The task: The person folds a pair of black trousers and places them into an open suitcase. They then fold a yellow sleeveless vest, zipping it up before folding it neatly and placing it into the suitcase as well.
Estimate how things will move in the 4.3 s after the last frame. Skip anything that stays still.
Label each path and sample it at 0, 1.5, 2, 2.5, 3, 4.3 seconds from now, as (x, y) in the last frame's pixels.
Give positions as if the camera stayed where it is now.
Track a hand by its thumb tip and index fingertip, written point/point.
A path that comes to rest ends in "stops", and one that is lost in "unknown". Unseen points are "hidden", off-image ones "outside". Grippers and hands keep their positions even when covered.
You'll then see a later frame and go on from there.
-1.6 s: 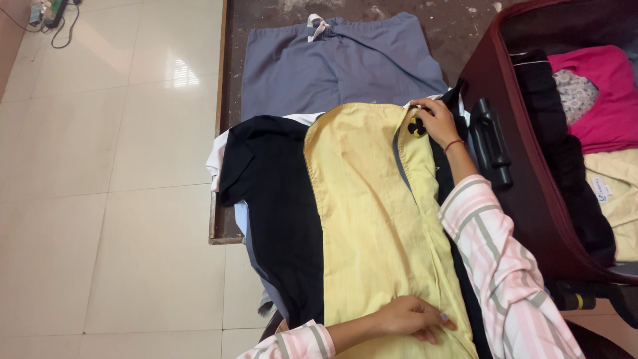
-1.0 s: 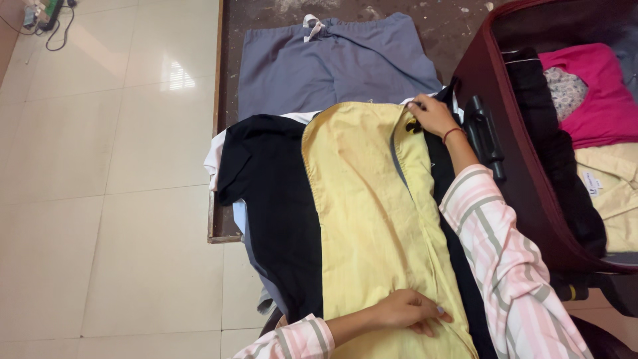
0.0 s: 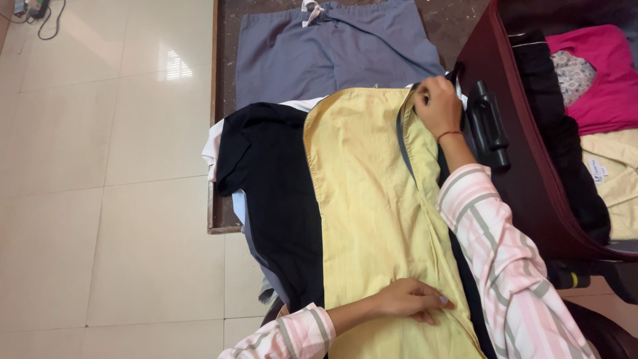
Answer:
yellow sleeveless vest: (380, 227) (390, 254) (389, 257) (413, 293) (404, 276) (411, 283)
left hand: (444, 301)/(449, 309) (340, 315)/(329, 268) (357, 355)/(341, 292) outside outside/(343, 353) outside/(345, 350)
right hand: (420, 95)/(421, 92) (464, 332)/(467, 311) (453, 317)/(466, 319) outside/(509, 344) (431, 215)/(444, 186) (463, 303)/(474, 276)

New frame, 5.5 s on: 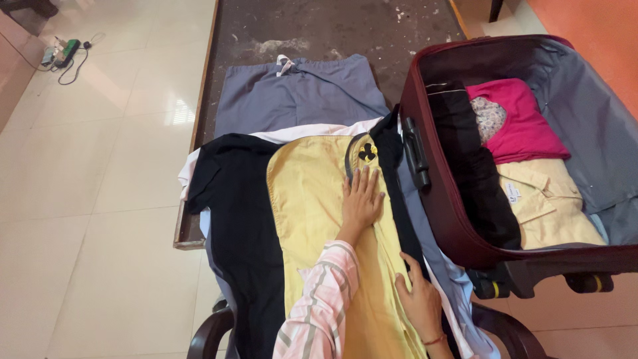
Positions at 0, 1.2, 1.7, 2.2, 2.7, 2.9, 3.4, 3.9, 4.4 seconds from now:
yellow sleeveless vest: (339, 261) (341, 258) (338, 258) (339, 262) (337, 265) (342, 265) (343, 270) (350, 278) (348, 280)
left hand: (382, 192)/(375, 168) (387, 205)/(371, 177) (401, 272)/(385, 230) (404, 292)/(387, 247) (399, 289)/(388, 251) (356, 305)/(358, 269) outside/(281, 346) (306, 330)/(304, 326) (296, 343)/(294, 337)
right hand: (398, 276)/(404, 253) (409, 318)/(418, 317) (395, 332)/(399, 329) (359, 220)/(365, 196) (365, 219)/(369, 198) (370, 239)/(376, 212) (368, 332)/(380, 281) (413, 317)/(428, 291) (409, 342)/(433, 293)

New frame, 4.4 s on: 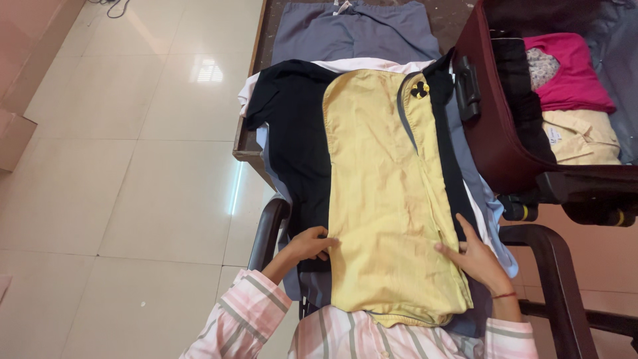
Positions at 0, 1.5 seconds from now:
right hand: (436, 249)/(462, 215) (341, 196)/(354, 168)

